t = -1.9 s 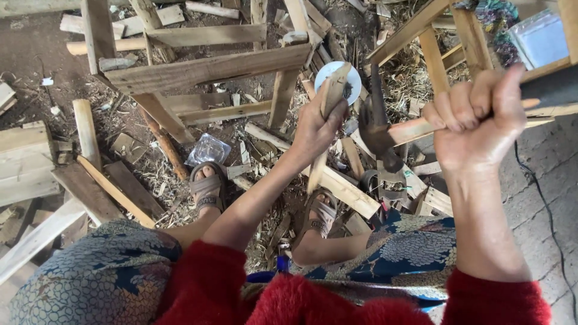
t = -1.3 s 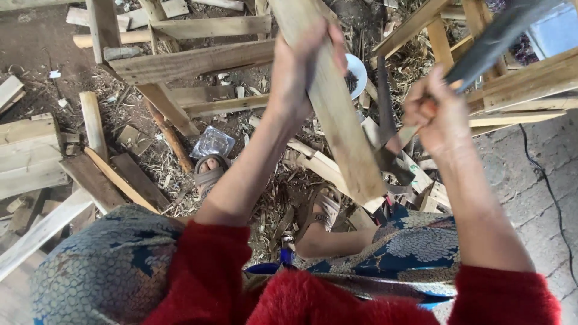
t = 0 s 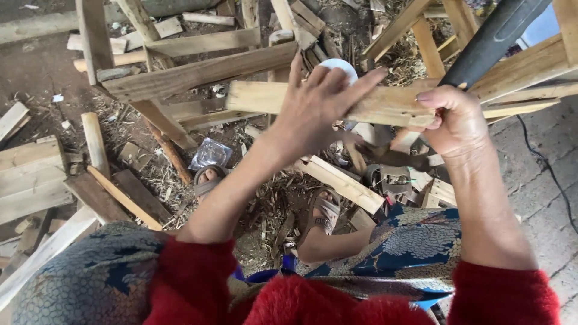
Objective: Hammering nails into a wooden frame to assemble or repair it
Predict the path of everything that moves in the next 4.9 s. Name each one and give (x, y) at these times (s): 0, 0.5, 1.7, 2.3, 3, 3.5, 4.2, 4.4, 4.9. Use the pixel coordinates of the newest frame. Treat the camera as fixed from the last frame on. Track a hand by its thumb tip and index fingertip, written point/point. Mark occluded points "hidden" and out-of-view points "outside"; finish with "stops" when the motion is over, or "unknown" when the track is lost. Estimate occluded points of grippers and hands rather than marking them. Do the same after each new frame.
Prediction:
claw hammer with black grip: (429, 113) (477, 94) (501, 63) (479, 81) (406, 85) (396, 87) (355, 133) (374, 106) (386, 81)
short pale wooden plank: (330, 103) (265, 58) (291, 107) (331, 119) (317, 129) (307, 103) (294, 103) (262, 79) (232, 54)
left hand: (364, 134)/(380, 72) (299, 63)/(323, 46) (314, 100)/(336, 87) (345, 123)/(363, 124) (343, 108)/(343, 113) (327, 93)/(323, 62) (311, 73)/(300, 24) (282, 49)/(285, 4) (279, 22)/(260, 43)
right hand: (417, 99)/(435, 106) (530, 22)/(495, 66) outside/(564, 45) (569, 22)/(520, 58) (375, 65)/(373, 51) (369, 78)/(368, 100) (350, 136)/(349, 119) (364, 115)/(385, 67) (382, 83)/(383, 70)

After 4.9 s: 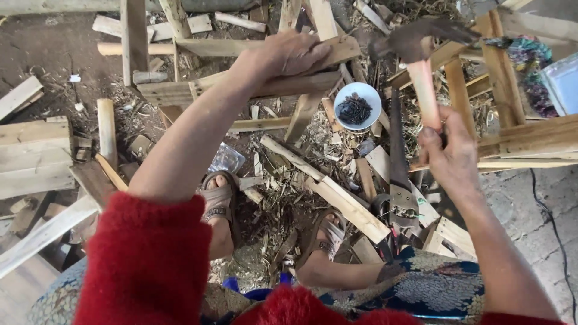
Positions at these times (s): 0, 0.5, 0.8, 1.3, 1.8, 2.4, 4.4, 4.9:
claw hammer with black grip: (433, 125) (437, 91) (428, 94) (443, 99) (429, 100) (437, 87) (457, 139) (519, 158)
short pale wooden plank: (275, 69) (287, 72) (287, 72) (287, 74) (287, 74) (287, 72) (335, 125) (362, 148)
left hand: (331, 46)/(305, 62) (341, 59)/(317, 64) (325, 52)/(314, 63) (330, 51)/(315, 63) (335, 57)/(314, 66) (330, 50)/(314, 63) (363, 72)/(379, 74) (392, 99)/(398, 113)
right hand: (428, 127)/(431, 113) (431, 91)/(436, 73) (421, 85)/(420, 64) (439, 99)/(441, 71) (429, 93)/(432, 66) (433, 82)/(438, 57) (445, 132)/(449, 135) outside/(568, 154)

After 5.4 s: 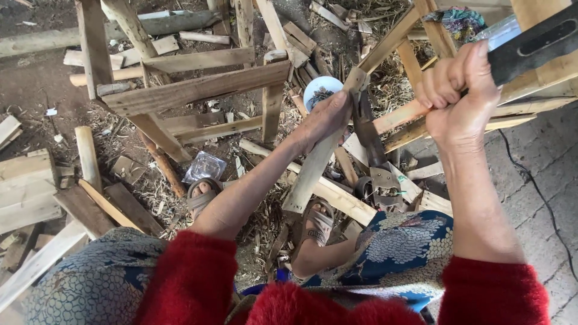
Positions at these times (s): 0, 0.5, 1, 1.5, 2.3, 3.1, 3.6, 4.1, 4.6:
claw hammer with black grip: (433, 102) (439, 102) (419, 107) (424, 100) (424, 116) (447, 148) (459, 146) (426, 133) (410, 125)
short pale wooden plank: (324, 141) (321, 144) (322, 145) (324, 162) (319, 158) (317, 163) (339, 129) (333, 146) (305, 168)
left hand: (342, 95)/(349, 113) (338, 99)/(351, 112) (333, 102)/(350, 103) (338, 118)/(349, 107) (318, 107)/(326, 106) (327, 140)/(315, 136) (357, 120)/(344, 81) (347, 132)/(356, 99) (326, 145)/(324, 114)
right hand: (481, 45)/(462, 87) (486, 40)/(476, 83) (465, 35)/(458, 84) (487, 37)/(466, 80) (495, 71)/(474, 111) (446, 108)/(463, 132) (469, 109)/(477, 138) (436, 89)/(443, 125) (419, 82)/(430, 112)

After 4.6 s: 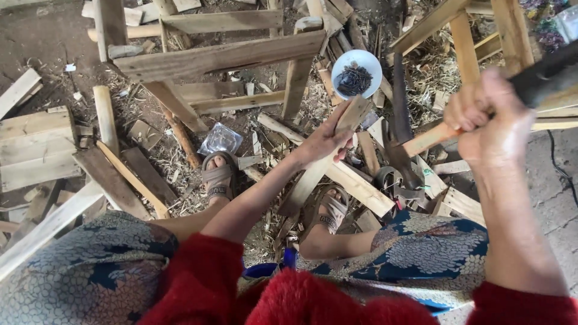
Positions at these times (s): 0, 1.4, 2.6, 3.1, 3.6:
claw hammer with black grip: (461, 125) (430, 116) (462, 115) (471, 131) (457, 128)
short pale wooden plank: (325, 155) (323, 178) (338, 154) (339, 183) (338, 180)
left hand: (352, 133)/(354, 97) (359, 152)/(362, 120) (351, 143)/(358, 107) (369, 167)/(380, 129) (367, 160)/(368, 120)
right hand: (484, 72)/(490, 111) (448, 65)/(448, 93) (538, 52)/(521, 98) (540, 73)/(520, 116) (499, 68)/(491, 111)

